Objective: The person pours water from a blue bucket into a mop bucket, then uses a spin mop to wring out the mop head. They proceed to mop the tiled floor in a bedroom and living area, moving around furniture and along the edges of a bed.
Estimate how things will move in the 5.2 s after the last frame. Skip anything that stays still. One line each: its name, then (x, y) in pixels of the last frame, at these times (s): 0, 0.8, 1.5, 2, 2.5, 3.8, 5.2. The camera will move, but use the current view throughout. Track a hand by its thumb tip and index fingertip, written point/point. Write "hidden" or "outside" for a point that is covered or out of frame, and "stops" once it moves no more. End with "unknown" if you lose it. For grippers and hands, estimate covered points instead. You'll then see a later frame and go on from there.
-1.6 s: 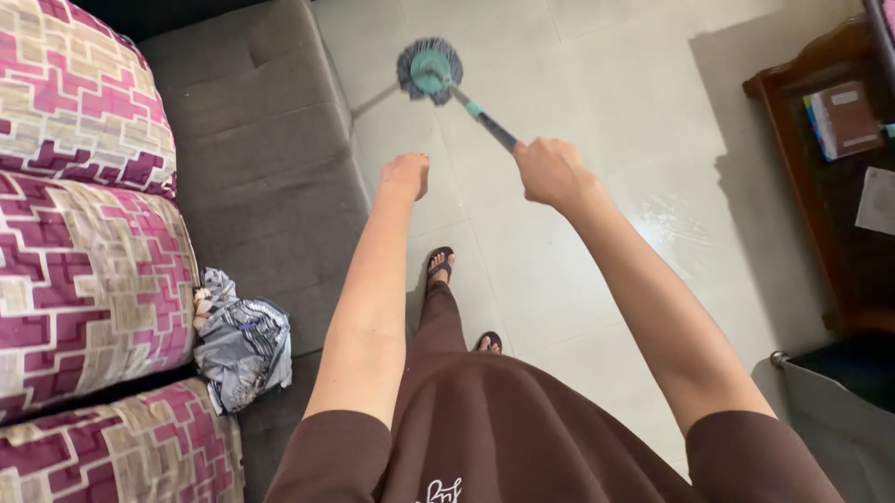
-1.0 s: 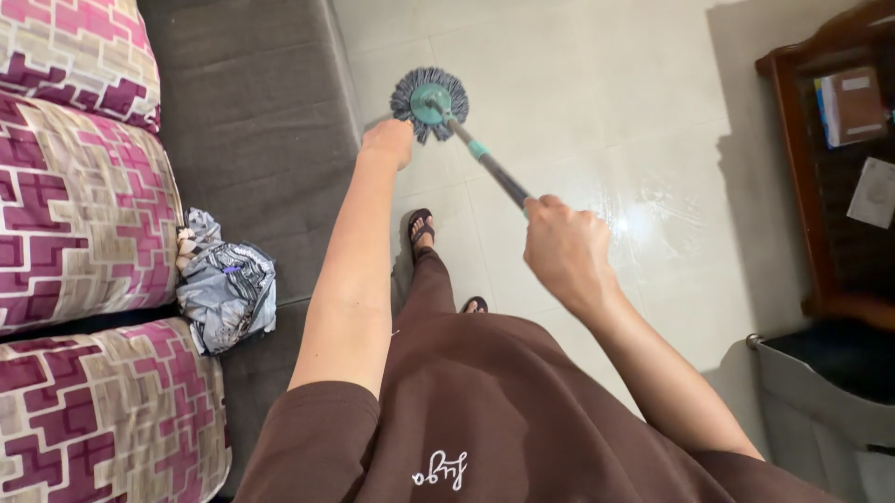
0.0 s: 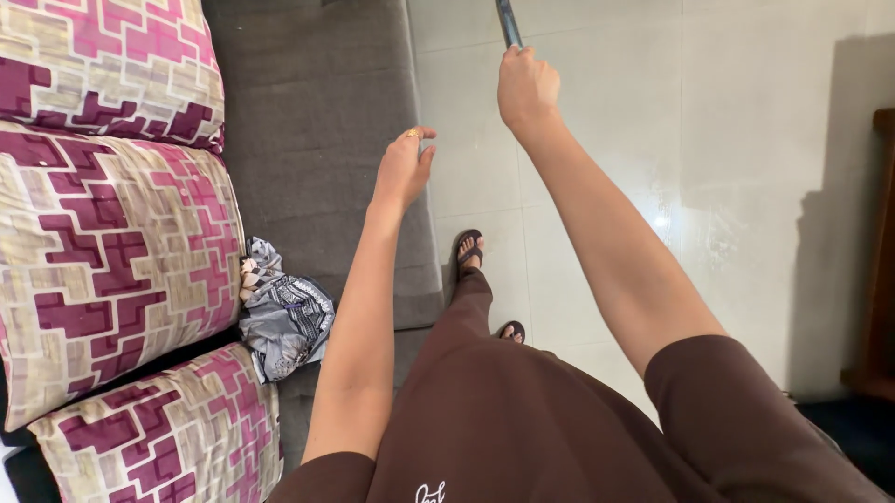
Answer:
teal and grey spin mop: (508, 21) (538, 305) (509, 327) (464, 98) (478, 174) (570, 470) (555, 490)
left hand: (429, 152)/(429, 140) (516, 330)/(513, 312) (485, 310)/(482, 295) (424, 268)/(421, 254) (455, 311)/(450, 296) outside outside
right hand: (519, 83)/(521, 53) (581, 384)/(578, 374) (566, 424)/(563, 403) (500, 185)/(508, 169) (536, 281)/(536, 246) (594, 498)/(595, 473) outside/(578, 499)

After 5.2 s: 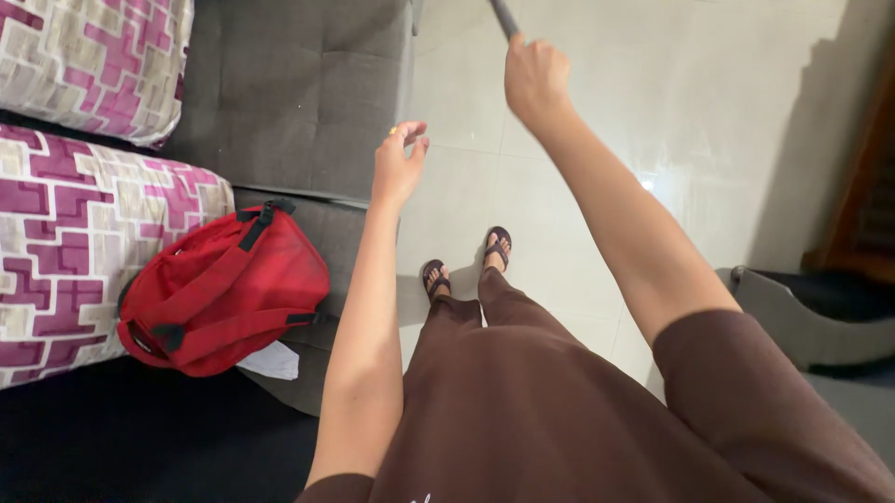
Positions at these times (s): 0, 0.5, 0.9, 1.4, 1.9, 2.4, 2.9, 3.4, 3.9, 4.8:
teal and grey spin mop: (502, 14) (507, 25) (492, 164) (477, 224) outside outside (536, 118) (498, 252) outside (652, 78)
left hand: (425, 139)/(422, 126) (442, 157)/(441, 142) (469, 195)/(474, 176) (454, 197)/(457, 190) outside outside (488, 220)/(493, 209) (490, 227)/(494, 217) outside (540, 171)/(542, 159)
right hand: (525, 70)/(526, 51) (529, 104)/(530, 68) (547, 238)/(550, 240) (471, 332)/(481, 316) (556, 38)/(554, 36) (585, 8)/outside (534, 232)/(537, 225) (469, 351)/(480, 347) (543, 108)/(545, 104) (621, 199)/(626, 189)

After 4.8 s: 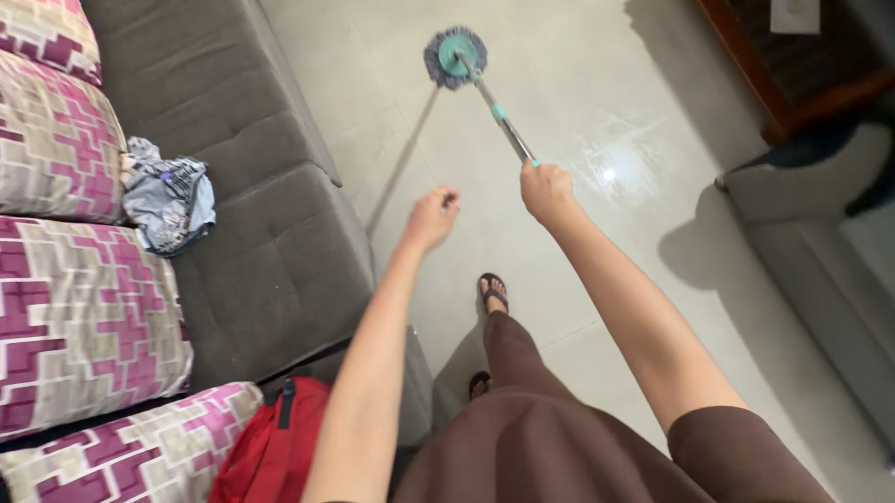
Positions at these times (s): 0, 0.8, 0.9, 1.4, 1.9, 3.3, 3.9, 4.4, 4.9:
teal and grey spin mop: (487, 95) (540, 277) (542, 239) (559, 98) (576, 107) (617, 270) (666, 209) (702, 329) outside
left hand: (458, 202)/(455, 194) (507, 270)/(505, 262) (507, 245)/(505, 237) (498, 105)/(495, 102) (512, 189)/(508, 184) (553, 312)/(550, 302) (587, 308)/(581, 298) (622, 415)/(616, 399) (633, 499)/(627, 482)
right hand: (535, 182)/(534, 173) (549, 400)/(556, 363) (543, 361)/(550, 324) (554, 132)/(562, 116) (586, 195)/(588, 170) (602, 359)/(607, 335) (673, 280)/(672, 254) (719, 417)/(718, 400) outside

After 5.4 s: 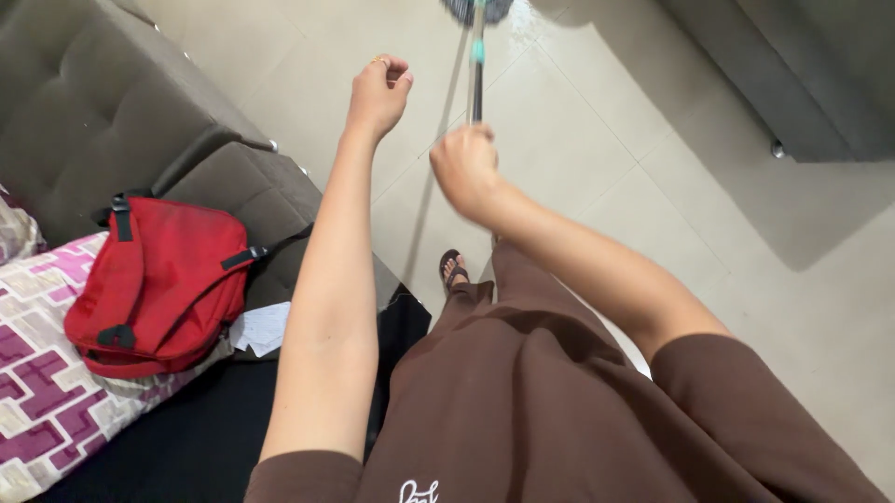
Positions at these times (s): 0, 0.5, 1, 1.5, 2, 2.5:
teal and grey spin mop: (478, 42) (518, 78) (563, 119) (612, 163) (612, 202) (650, 4)
left hand: (407, 74)/(403, 67) outside (455, 31)/(448, 27) (515, 154)/(509, 142) (529, 164)/(522, 150) (531, 132)/(527, 126)

